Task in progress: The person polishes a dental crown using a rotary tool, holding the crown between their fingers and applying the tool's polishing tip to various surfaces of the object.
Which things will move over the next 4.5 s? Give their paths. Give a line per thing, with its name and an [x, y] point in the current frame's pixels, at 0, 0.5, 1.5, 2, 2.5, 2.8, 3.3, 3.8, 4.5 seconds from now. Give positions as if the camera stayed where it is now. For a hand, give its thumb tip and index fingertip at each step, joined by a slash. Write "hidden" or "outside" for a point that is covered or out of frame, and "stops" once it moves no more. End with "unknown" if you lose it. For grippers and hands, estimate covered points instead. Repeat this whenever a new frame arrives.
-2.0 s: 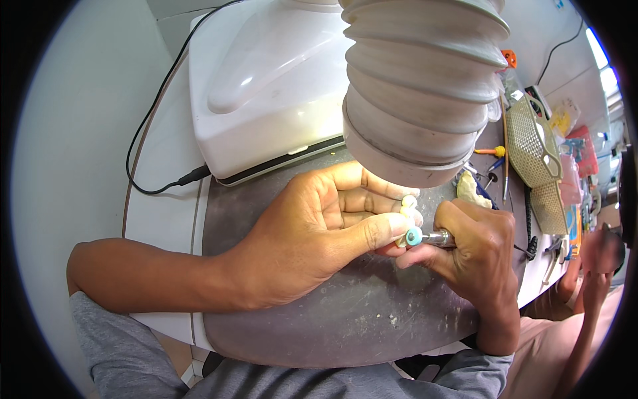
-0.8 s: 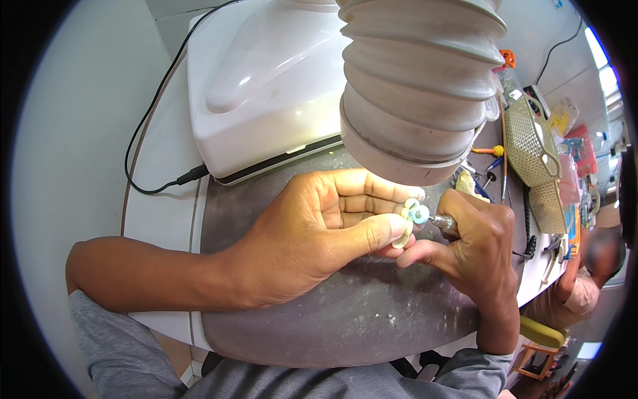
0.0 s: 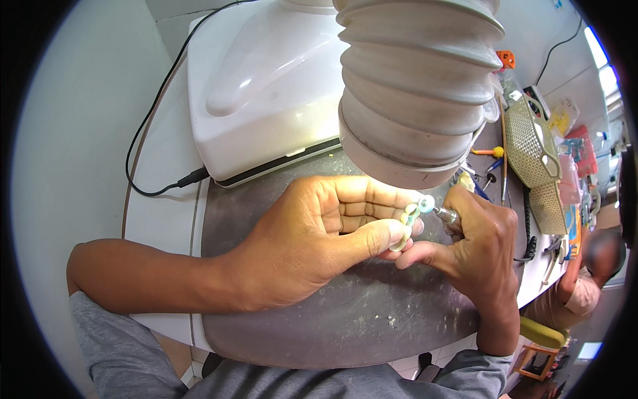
rotary handpiece with blue polishing wheel: [450, 217] [450, 218] [444, 221] [446, 219] [443, 226] [444, 223] [454, 217] [450, 226] [447, 232]
left hand: [401, 233]/[404, 197] [400, 234]/[405, 199] [397, 235]/[408, 202] [398, 232]/[408, 201] [401, 235]/[408, 205] [400, 233]/[407, 208] [403, 237]/[406, 197] [402, 244]/[407, 210] [404, 238]/[408, 207]

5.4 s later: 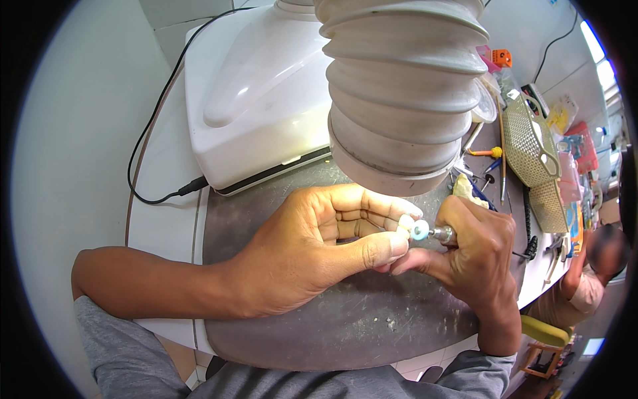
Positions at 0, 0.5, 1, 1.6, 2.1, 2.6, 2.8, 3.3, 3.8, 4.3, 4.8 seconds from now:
ivory dental crown bridge: [403, 232] [403, 234] [403, 232] [404, 231] [404, 231] [404, 231] [406, 233] [410, 243] [415, 251] [405, 227] [413, 230]
rotary handpiece with blue polishing wheel: [445, 234] [446, 230] [446, 233] [445, 238] [445, 237] [452, 234] [472, 241] [479, 250] [482, 238] [473, 252] [478, 254]
left hand: [401, 247]/[407, 214] [405, 251]/[409, 215] [403, 246]/[411, 214] [397, 246]/[408, 213] [400, 247]/[408, 214] [405, 248]/[409, 213] [401, 254]/[407, 215] [399, 261]/[401, 239] [394, 265]/[407, 235] [391, 240]/[394, 217] [390, 232]/[394, 215]
right hand: [390, 266]/[455, 240] [391, 264]/[455, 238] [391, 266]/[454, 238] [391, 267]/[454, 240] [390, 268]/[454, 238] [393, 269]/[458, 237] [402, 265]/[454, 224] [417, 254]/[429, 232] [424, 251]/[442, 231] [425, 249]/[432, 230] [428, 251]/[439, 232]

